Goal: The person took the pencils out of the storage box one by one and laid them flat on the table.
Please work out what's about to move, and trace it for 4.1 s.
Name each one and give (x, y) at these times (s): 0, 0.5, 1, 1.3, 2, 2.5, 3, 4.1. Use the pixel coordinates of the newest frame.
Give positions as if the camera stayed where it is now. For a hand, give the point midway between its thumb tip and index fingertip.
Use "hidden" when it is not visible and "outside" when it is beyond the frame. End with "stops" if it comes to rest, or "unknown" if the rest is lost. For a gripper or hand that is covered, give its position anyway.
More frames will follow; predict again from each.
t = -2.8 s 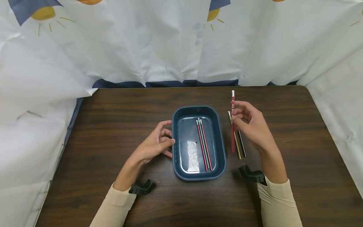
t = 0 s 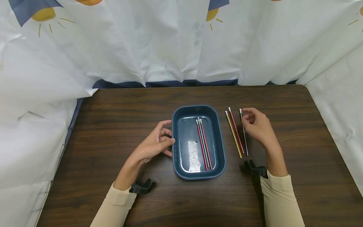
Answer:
right hand: (239, 115) (240, 115) (238, 114) (234, 113) (218, 114) (200, 117) (193, 119) unknown

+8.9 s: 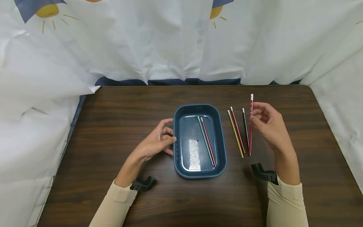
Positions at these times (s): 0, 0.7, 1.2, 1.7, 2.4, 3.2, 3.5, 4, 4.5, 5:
red pencil: (251, 125) (252, 126) (253, 128) (253, 128) (253, 129) (270, 143) stops
right hand: (248, 111) (253, 113) (252, 115) (252, 116) (251, 117) (256, 114) (259, 114) (257, 113) (246, 112) (228, 112)

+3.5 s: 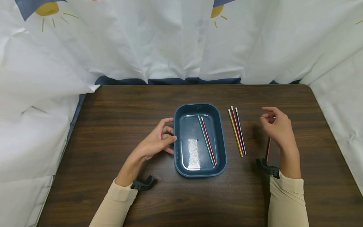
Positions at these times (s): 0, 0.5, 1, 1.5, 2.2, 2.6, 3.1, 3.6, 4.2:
right hand: (259, 113) (258, 112) (246, 111) (228, 111) (199, 118) (193, 122) (193, 128) (190, 128) unknown

